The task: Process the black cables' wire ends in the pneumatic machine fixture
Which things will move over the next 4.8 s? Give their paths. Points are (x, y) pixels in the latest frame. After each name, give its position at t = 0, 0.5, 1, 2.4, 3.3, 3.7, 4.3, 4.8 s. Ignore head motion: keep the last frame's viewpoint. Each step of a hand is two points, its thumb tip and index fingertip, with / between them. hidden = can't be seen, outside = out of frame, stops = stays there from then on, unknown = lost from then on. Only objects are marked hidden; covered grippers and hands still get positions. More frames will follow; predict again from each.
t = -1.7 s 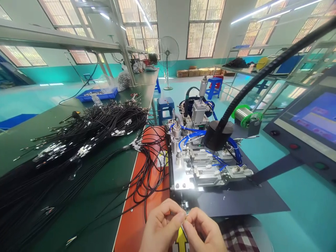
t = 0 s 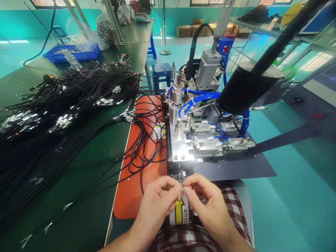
black cable with stripped wire ends: (182, 188) (183, 188) (183, 186) (182, 185) (185, 173) stops
left hand: (184, 184)/(181, 195) (183, 186)/(182, 194) (183, 181)/(179, 191) (184, 185)/(182, 191) (179, 182)/(183, 176) stops
right hand: (184, 186)/(185, 190) (187, 189)/(186, 194) (187, 184)/(185, 188) (183, 184)/(187, 191) (188, 171)/(191, 177) stops

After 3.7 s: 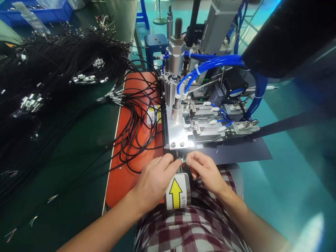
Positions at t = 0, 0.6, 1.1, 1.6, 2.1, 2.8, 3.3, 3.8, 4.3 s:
left hand: (175, 169)/(180, 162) (176, 167)/(180, 162) (176, 168)/(180, 163) (176, 169)/(180, 164) (175, 169)/(180, 165) (175, 170)/(181, 164) (173, 172)/(180, 169) (172, 168)/(180, 166) (166, 167)/(176, 166)
right hand: (186, 158)/(189, 163) (187, 159)/(189, 165) (186, 159)/(189, 165) (187, 161)/(187, 165) (188, 158)/(187, 162) (187, 158)/(184, 158) (187, 161)/(186, 166) (183, 155)/(185, 163) (183, 159)/(183, 167)

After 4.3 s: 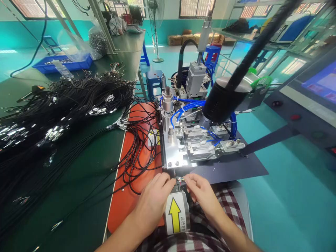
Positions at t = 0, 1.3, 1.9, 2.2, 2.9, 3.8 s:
left hand: (166, 187)/(176, 185) (162, 190)/(172, 179) (164, 193)/(176, 181) (164, 193)/(176, 181) (160, 190)/(173, 181) (153, 198)/(157, 181)
right hand: (181, 177)/(183, 187) (179, 174)/(182, 184) (181, 173)/(183, 185) (181, 175)/(182, 183) (179, 173)/(181, 182) (184, 171)/(183, 180)

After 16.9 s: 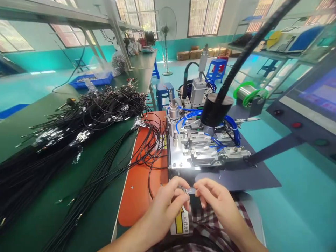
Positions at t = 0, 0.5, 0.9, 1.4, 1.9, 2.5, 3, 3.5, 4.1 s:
left hand: (187, 193)/(190, 193) (189, 196)/(190, 194) (187, 197)/(185, 204) (182, 197)/(186, 204) (189, 197)/(190, 195) (186, 187)/(182, 196) (183, 185)/(180, 195) (188, 188)/(185, 195) (189, 197)/(190, 199)
right hand: (194, 183)/(193, 192) (189, 190)/(190, 196) (193, 190)/(195, 199) (187, 192)/(191, 203) (189, 194)/(190, 202) (190, 194)/(189, 201) (187, 194)/(190, 204) (189, 196)/(192, 207) (192, 194)/(195, 203)

